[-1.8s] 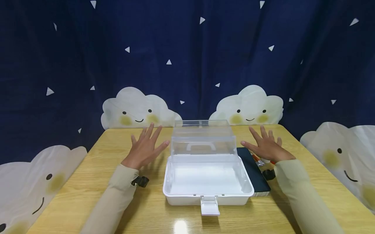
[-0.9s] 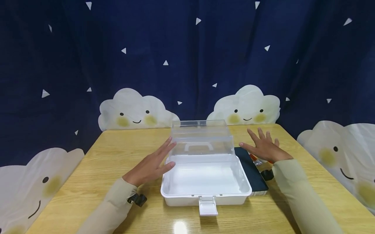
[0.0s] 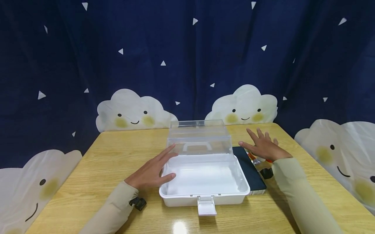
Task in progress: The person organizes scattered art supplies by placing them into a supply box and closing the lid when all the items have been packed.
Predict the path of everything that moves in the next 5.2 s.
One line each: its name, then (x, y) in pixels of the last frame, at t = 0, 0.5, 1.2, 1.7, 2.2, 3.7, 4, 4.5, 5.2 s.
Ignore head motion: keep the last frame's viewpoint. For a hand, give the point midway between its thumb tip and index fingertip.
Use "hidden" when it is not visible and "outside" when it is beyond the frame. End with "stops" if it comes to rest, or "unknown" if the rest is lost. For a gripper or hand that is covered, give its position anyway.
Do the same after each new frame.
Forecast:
dark teal-lidded paint palette case: (250, 169) (250, 169) (250, 169) (250, 169) (249, 170) (244, 161) (245, 161) (245, 159) (245, 147)

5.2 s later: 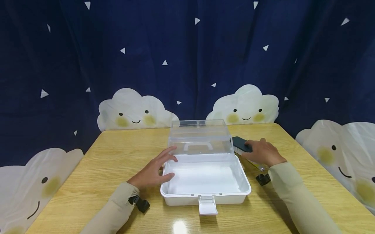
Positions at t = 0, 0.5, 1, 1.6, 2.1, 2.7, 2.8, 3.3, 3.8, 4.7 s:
dark teal-lidded paint palette case: (246, 147) (245, 138) (246, 132) (246, 127) (242, 124) (233, 129) (231, 130) (224, 138) (218, 144) (213, 153)
right hand: (245, 148) (249, 141) (251, 137) (251, 131) (249, 129) (241, 134) (239, 136) (233, 143) (229, 149) (225, 158)

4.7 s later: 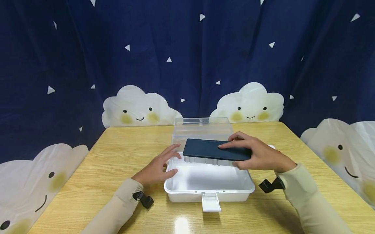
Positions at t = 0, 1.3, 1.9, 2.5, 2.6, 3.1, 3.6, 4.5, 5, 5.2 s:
dark teal-lidded paint palette case: (217, 151) (212, 167) (208, 174) (209, 177) (209, 177) (211, 176) (215, 177) (216, 175) stops
right hand: (229, 156) (225, 169) (219, 176) (219, 177) (219, 177) (220, 175) (226, 176) (232, 171) (235, 167) (236, 167)

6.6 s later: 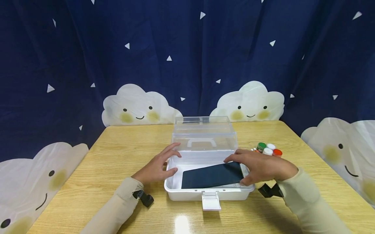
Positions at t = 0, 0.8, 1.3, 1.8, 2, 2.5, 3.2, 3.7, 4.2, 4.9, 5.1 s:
right hand: (234, 172) (233, 175) (233, 172) (234, 170) (235, 169) (240, 164) (248, 156) (253, 153) (257, 155) (260, 159) (261, 160)

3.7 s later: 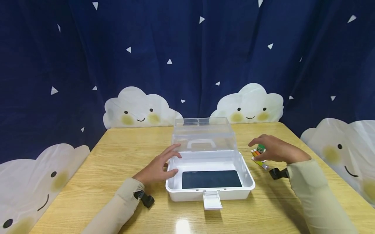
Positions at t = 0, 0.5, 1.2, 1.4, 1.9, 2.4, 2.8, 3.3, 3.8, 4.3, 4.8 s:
right hand: (252, 153) (257, 155) (260, 160) (261, 160) (262, 161) (260, 162) (259, 163) (259, 164) (259, 164) (259, 162) (259, 159)

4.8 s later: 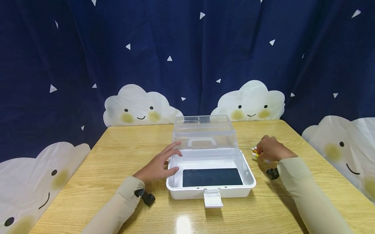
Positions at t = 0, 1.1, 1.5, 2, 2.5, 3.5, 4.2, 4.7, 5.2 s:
yellow paint tube: (260, 158) (255, 151) (254, 150) (252, 149) (249, 147) (241, 147) (237, 147) stops
right hand: (260, 157) (253, 147) (250, 145) (248, 143) (245, 143) (237, 145) (235, 148) (233, 150) (232, 151)

